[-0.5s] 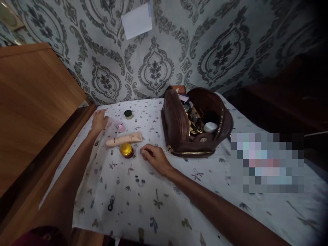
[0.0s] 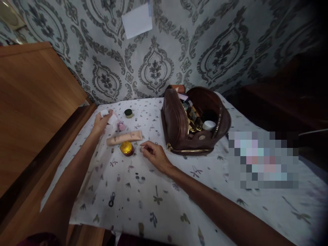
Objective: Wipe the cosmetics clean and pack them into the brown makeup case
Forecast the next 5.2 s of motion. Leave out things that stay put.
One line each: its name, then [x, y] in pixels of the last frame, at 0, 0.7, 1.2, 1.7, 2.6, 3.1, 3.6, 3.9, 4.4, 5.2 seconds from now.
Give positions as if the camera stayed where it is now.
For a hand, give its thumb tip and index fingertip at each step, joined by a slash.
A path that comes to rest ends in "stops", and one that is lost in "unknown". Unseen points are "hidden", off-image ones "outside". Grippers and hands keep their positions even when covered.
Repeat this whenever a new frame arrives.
white wipe: [119, 129] [145, 148] [156, 166] [148, 153] [137, 150] [148, 157] [140, 152] [134, 147] [144, 155] [131, 145]
pink cosmetic jar: hidden [157, 156] [156, 156] [156, 157] [154, 155] [152, 159] [150, 162] [148, 158] [152, 149] [147, 157]
right hand: [142, 149]/[140, 147] [145, 163]/[152, 143] [154, 159]/[149, 147] [147, 164]/[148, 147] [146, 165]/[147, 147] [151, 163]/[149, 144] [149, 169]/[149, 144] [145, 167]/[150, 148] [158, 152]/[152, 145] [147, 165]/[149, 152]

